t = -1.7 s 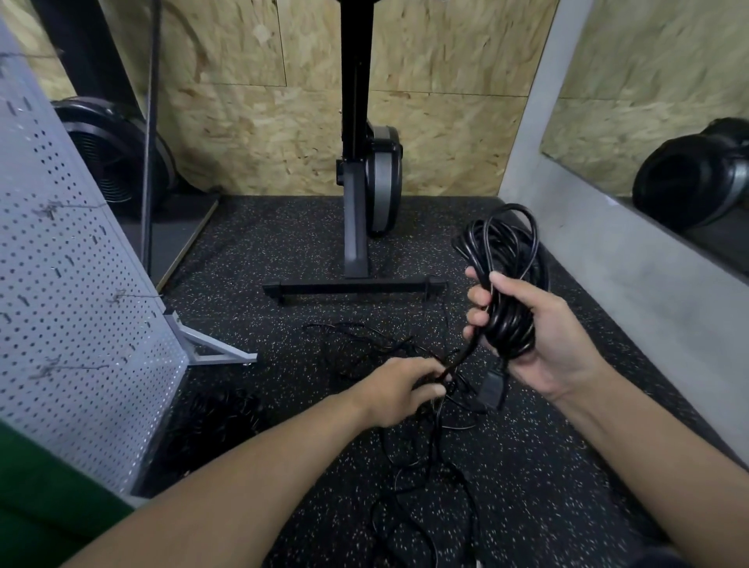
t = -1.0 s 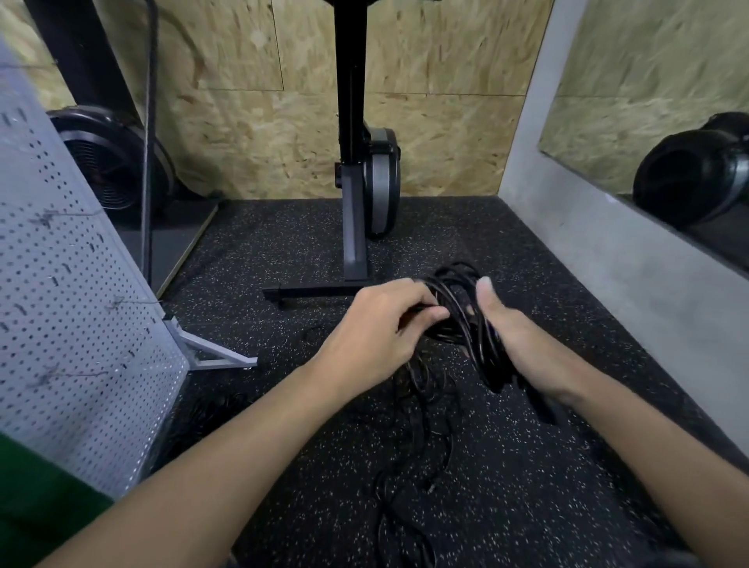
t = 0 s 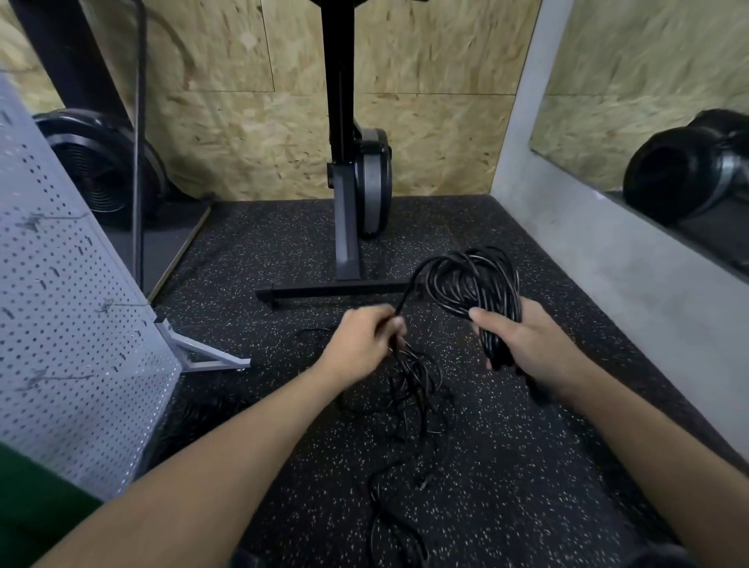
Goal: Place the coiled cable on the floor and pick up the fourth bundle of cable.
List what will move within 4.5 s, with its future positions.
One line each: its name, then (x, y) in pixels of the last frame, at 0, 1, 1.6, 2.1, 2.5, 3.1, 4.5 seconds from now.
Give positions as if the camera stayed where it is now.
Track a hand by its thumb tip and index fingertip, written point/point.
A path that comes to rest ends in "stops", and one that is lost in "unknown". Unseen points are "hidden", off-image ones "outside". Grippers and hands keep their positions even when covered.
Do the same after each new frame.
long black power cable: (470, 290) (445, 303) (505, 260) (475, 300) (480, 303) (437, 341) (488, 301)
left hand: (400, 318)/(400, 337) (426, 337)/(416, 377) (400, 385)/(397, 401) (411, 339)/(408, 361) (416, 319)/(416, 340) (415, 307)/(413, 314) (411, 287)/(406, 300)
right hand: (468, 313)/(476, 332) (423, 326)/(420, 334) (482, 287)/(484, 292) (472, 324)/(475, 317) (471, 322)/(473, 318) (422, 372)/(435, 367) (476, 318)/(479, 323)

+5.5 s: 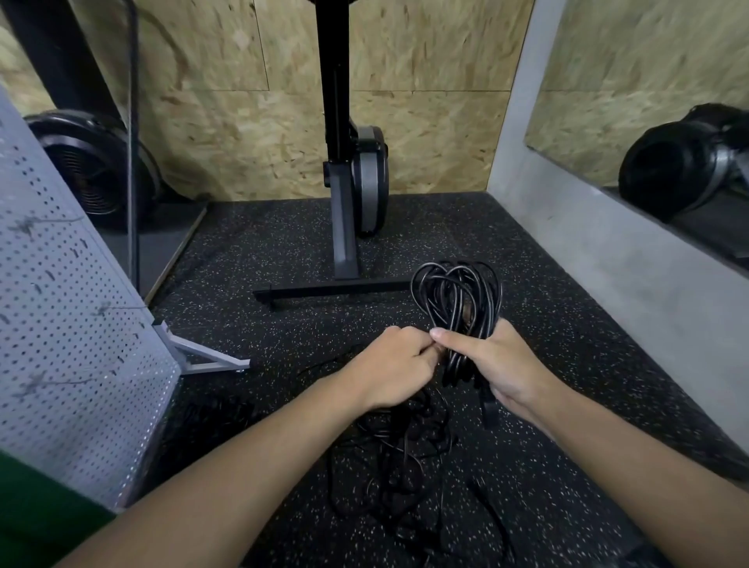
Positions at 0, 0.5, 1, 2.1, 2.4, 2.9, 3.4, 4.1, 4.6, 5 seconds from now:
long black power cable: (456, 308) (476, 283) (530, 252) (452, 332) (445, 334) (465, 312) (477, 290) (461, 309) (468, 310) (459, 322)
left hand: (436, 342)/(420, 372) (429, 381)/(435, 388) (440, 378)/(433, 380) (432, 331)/(429, 330) (426, 360)/(419, 355) (401, 353)/(408, 355) (379, 357)/(389, 358) (416, 416)/(408, 382) (406, 389)/(390, 405) (405, 385)/(407, 395)
right hand: (430, 334)/(432, 329) (444, 309)/(446, 311) (492, 276)/(493, 275) (432, 377)/(441, 339) (440, 359)/(448, 356) (461, 350)/(475, 345) (461, 331)/(460, 324) (456, 350)/(465, 353) (463, 344)/(474, 340) (453, 356)/(461, 357)

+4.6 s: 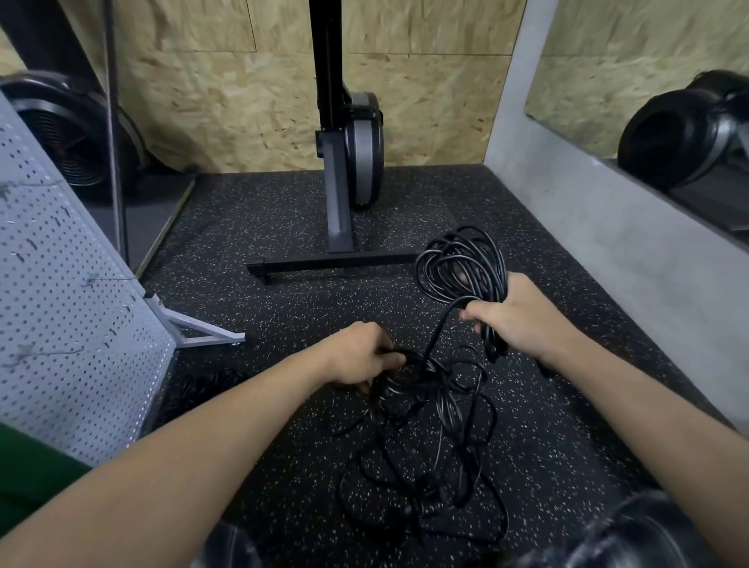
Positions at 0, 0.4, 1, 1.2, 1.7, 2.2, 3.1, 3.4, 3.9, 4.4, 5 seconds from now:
long black power cable: (466, 278) (456, 289) (466, 268) (480, 260) (485, 270) (483, 253) (485, 257) (481, 254) (457, 276) (480, 255) (496, 242)
left hand: (402, 357)/(386, 372) (402, 352)/(403, 362) (440, 374)/(428, 363) (424, 352)/(416, 346) (404, 318)/(406, 325) (422, 350)/(393, 362) (411, 362)/(395, 322) (402, 362)/(400, 375) (417, 352)/(417, 347) (419, 356)/(413, 341) (409, 387)/(418, 382)
right hand: (460, 310)/(471, 307) (450, 322)/(458, 324) (452, 304)/(449, 306) (463, 293)/(462, 292) (470, 299)/(472, 299) (463, 284)/(459, 278) (469, 291)/(470, 292) (464, 286)/(464, 281) (446, 305)/(418, 304) (460, 277)/(450, 279) (475, 266)/(465, 267)

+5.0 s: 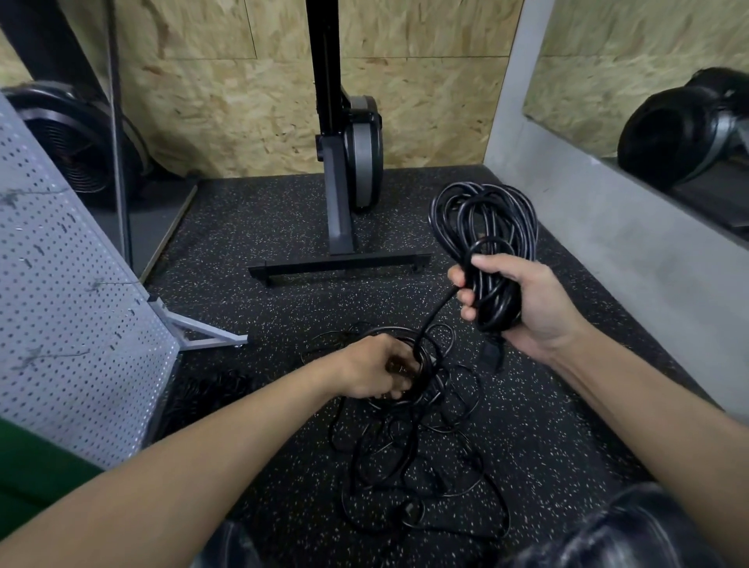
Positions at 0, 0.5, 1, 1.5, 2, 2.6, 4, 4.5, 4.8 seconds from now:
long black power cable: (488, 240) (487, 242) (444, 281) (444, 281) (425, 289) (436, 294) (451, 280) (478, 255) (479, 249)
left hand: (406, 384)/(415, 379) (421, 391)/(422, 371) (409, 382)/(418, 362) (407, 394)/(412, 341) (424, 361)/(422, 334) (426, 371)/(425, 334) (412, 338)/(407, 332) (399, 329)/(396, 317) (402, 311)/(399, 306)
right hand: (467, 263)/(458, 265) (466, 263)/(457, 269) (435, 309)/(444, 312) (433, 311)/(443, 315) (415, 319)/(415, 308) (419, 316)/(421, 313) (433, 307)/(438, 289) (457, 269)/(453, 295) (460, 259)/(457, 273)

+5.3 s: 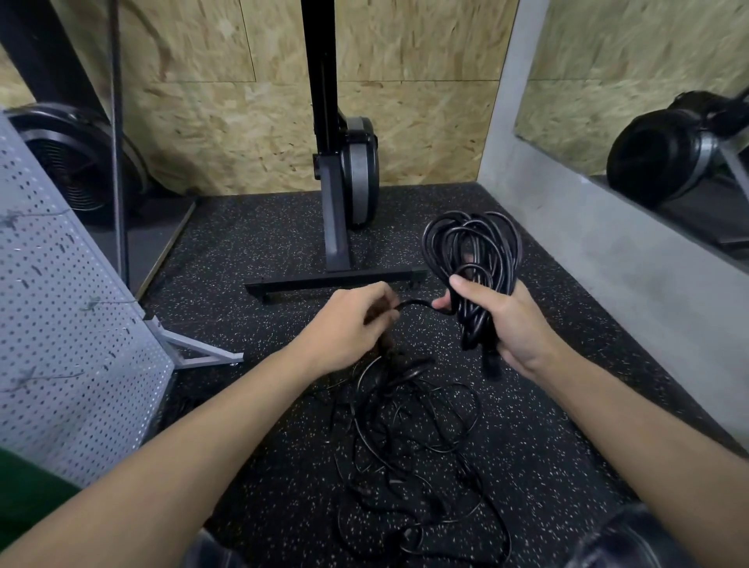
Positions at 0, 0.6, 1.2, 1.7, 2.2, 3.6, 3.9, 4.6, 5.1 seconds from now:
long black power cable: (474, 263) (459, 276) (452, 312) (466, 274) (490, 274) (445, 310) (434, 331) (460, 379) (474, 323)
left hand: (395, 312)/(395, 310) (418, 343)/(424, 356) (380, 275)/(377, 292) (392, 374)/(375, 375) (354, 342)/(370, 347) (393, 314)/(384, 311) (391, 319)/(416, 273) (333, 265)/(343, 287) (391, 348)/(413, 368)
right hand: (450, 281)/(446, 282) (431, 304)/(439, 299) (437, 335)/(449, 346) (444, 281)/(426, 294) (468, 278)/(451, 292) (420, 315)/(430, 336) (417, 344)/(423, 359) (470, 409)/(479, 413) (468, 353)/(458, 351)

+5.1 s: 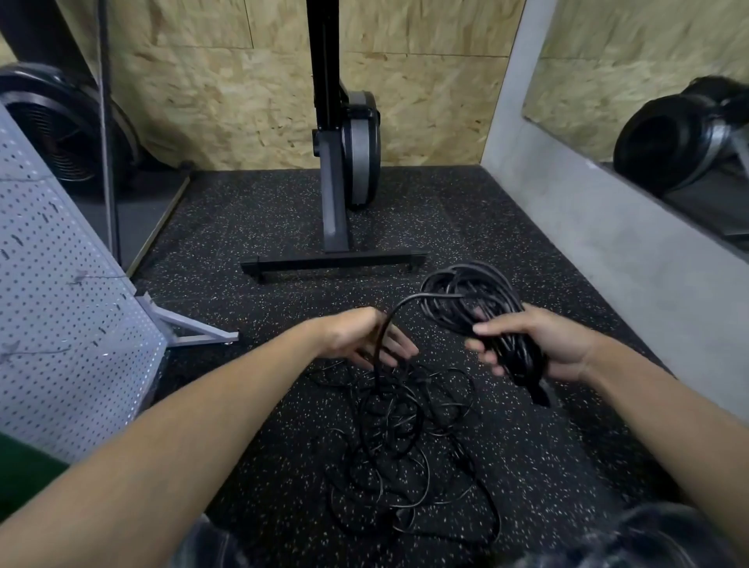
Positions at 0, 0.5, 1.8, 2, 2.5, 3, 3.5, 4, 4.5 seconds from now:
long black power cable: (477, 308) (503, 248) (469, 241) (443, 290) (428, 281) (429, 283) (452, 269) (463, 268) (472, 262)
left hand: (390, 331)/(412, 352) (428, 383)/(408, 356) (413, 350)/(408, 358) (389, 270)/(391, 278) (358, 239)/(355, 246) (394, 274)/(402, 247) (374, 330)/(396, 313) (382, 283)/(376, 291) (365, 255)/(356, 277)
right hand: (472, 338)/(460, 336) (480, 261)/(474, 261) (443, 255)/(436, 260) (423, 323)/(432, 310) (406, 308)/(415, 307) (424, 314)/(440, 320) (435, 292)/(452, 306) (445, 293)/(458, 302) (448, 279)/(452, 297)

